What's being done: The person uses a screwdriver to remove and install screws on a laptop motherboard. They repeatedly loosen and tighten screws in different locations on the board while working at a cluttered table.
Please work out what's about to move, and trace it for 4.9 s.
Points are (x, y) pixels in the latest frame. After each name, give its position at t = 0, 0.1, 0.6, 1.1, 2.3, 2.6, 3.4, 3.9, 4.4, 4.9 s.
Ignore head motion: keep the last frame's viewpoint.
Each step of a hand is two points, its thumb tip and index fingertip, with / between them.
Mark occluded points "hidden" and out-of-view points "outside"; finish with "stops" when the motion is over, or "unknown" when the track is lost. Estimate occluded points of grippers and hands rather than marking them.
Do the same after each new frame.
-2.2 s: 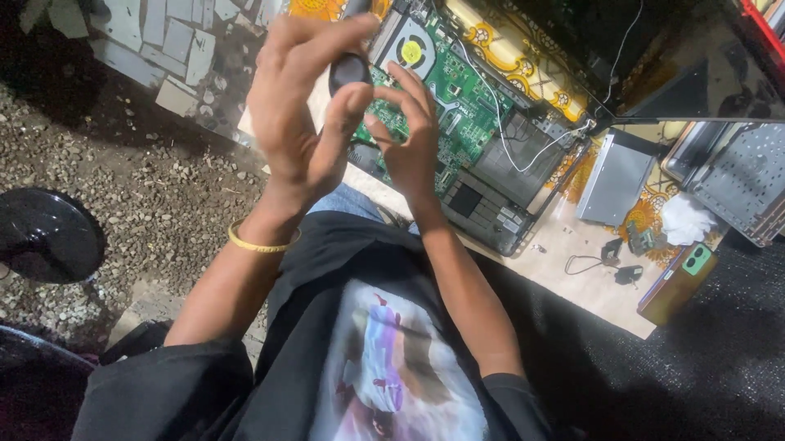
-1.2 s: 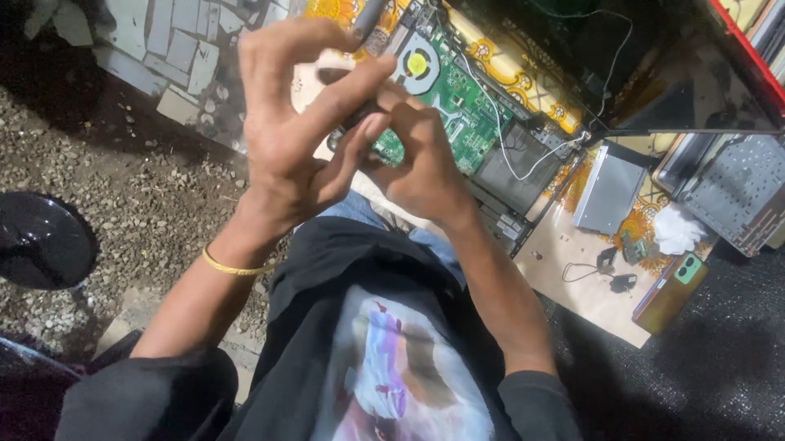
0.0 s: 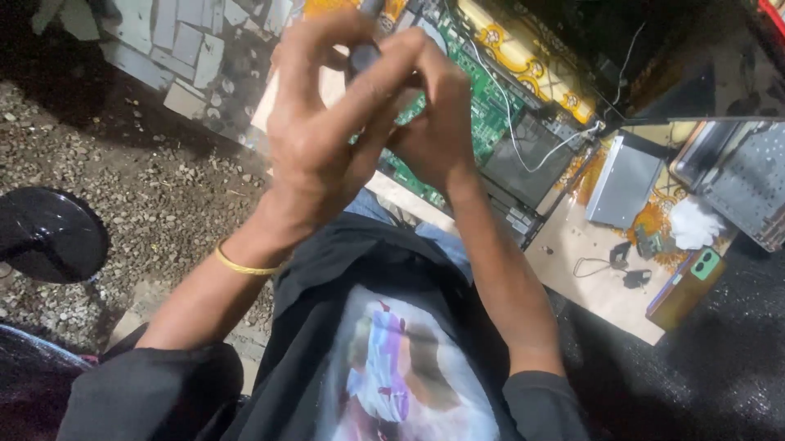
blue-handled screwdriver: (364, 64) (367, 67) (381, 84) (395, 103) (388, 77) (387, 80) (358, 87) (335, 92) (290, 102) (292, 98)
left hand: (404, 76)/(410, 36) (384, 81)/(402, 36) (411, 88)/(428, 63) (419, 109)/(411, 52) (424, 91)/(432, 64) (417, 89)/(438, 61) (410, 130)/(421, 84) (342, 103)/(353, 69) (302, 103)/(294, 95) (308, 94)/(301, 78)
right hand: (382, 95)/(379, 63) (354, 119)/(357, 64) (387, 92)/(372, 77) (376, 112)/(380, 94) (381, 91)/(403, 81) (382, 98)/(400, 86) (369, 142)/(380, 118) (365, 159)/(379, 68) (424, 160)/(428, 139) (415, 162)/(417, 146)

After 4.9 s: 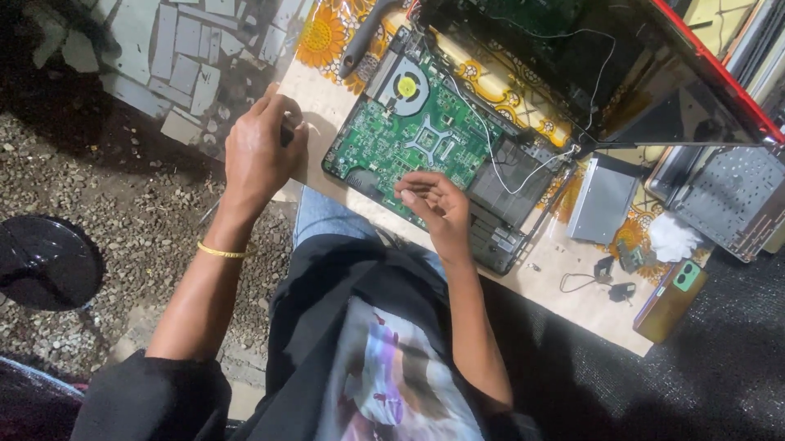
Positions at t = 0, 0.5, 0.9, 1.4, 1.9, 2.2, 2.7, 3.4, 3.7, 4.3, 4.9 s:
blue-handled screwdriver: (286, 135) (340, 164) (384, 183) (390, 182) (379, 189) (415, 285) (426, 262) (427, 259) (415, 242) (297, 165) (358, 39)
left hand: (301, 130)/(294, 116) (385, 170)/(389, 163) (428, 172)/(428, 167) (436, 176)/(422, 148) (435, 167)/(433, 162) (323, 368)/(361, 336) (349, 294)/(379, 280) (391, 326)/(413, 309) (370, 289)/(387, 283) (335, 116)/(358, 160) (401, 0)/(401, 52)
right hand: (402, 192)/(404, 176) (409, 177)/(407, 168) (433, 166)/(411, 174) (440, 174)/(428, 186) (460, 175)/(446, 192) (448, 188)/(441, 194) (450, 192)/(442, 203) (443, 191)/(437, 196) (432, 183)/(425, 186) (447, 169)/(408, 159) (466, 195)/(447, 194)

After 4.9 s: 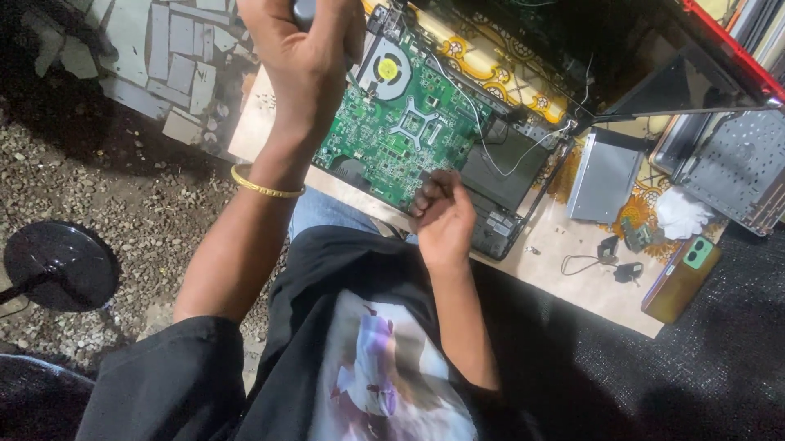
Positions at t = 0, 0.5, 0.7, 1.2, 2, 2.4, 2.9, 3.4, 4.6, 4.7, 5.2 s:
blue-handled screwdriver: (304, 11) (301, 10) (306, 13) (334, 26) (380, 22) (381, 30) hidden hidden (369, 11) outside (369, 2)
left hand: outside/(355, 23) outside/(344, 47) outside/(350, 43) outside/(370, 30) (386, 17)/(388, 16) (400, 38)/(389, 17) (399, 10)/(376, 29) (380, 24)/outside (385, 8)/outside (365, 8)/outside (367, 17)/(368, 9)
right hand: (456, 177)/(435, 177) (452, 180)/(435, 178) (452, 180)/(435, 178) (430, 145)/(420, 136) (374, 64)/(367, 33) (385, 69)/(394, 27) (398, 39)/(414, 54) (356, 49)/(362, 10) (401, 14)/outside (382, 39)/(361, 5) (393, 22)/(371, 12)

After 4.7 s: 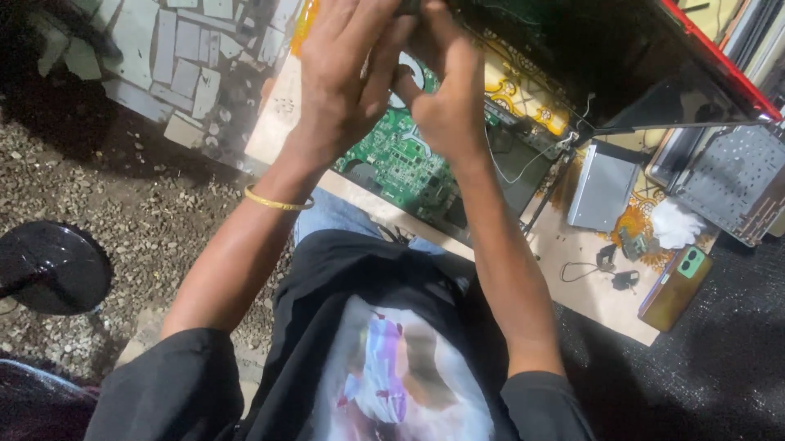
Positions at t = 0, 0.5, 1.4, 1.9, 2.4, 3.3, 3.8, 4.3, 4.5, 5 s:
blue-handled screwdriver: (408, 7) (404, 19) (397, 37) (393, 35) (389, 32) (300, 83) (265, 103) (331, 97) (343, 99) (343, 99)
left hand: (402, 23)/(409, 6) (405, 31)/(404, 25) (431, 35)/(421, 13) (419, 27)/(418, 18) (403, 29)/(415, 16) unknown
right hand: (411, 52)/(393, 21) (424, 38)/(403, 27) (397, 54)/(401, 35) (399, 72)/(403, 14) (387, 62)/(390, 47) (461, 138)/(469, 113) (557, 293)/(548, 294) (483, 285)/(484, 291) (467, 326)/(468, 325) (490, 340)/(483, 354)

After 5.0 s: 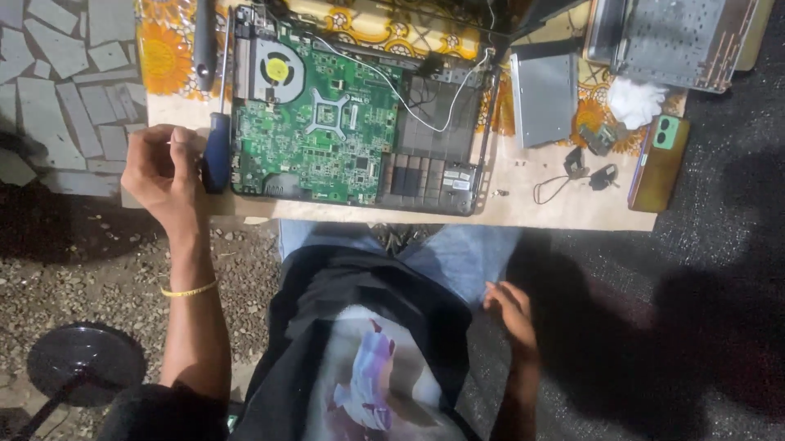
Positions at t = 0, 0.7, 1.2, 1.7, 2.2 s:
silver laptop optical drive: (546, 94) (548, 88) (547, 88) (554, 100) (305, 136)
right hand: (490, 284)/(488, 300) (529, 124)/(592, 80) (510, 109)/(579, 62) (517, 128)/(587, 86) (317, 203)/(327, 113)

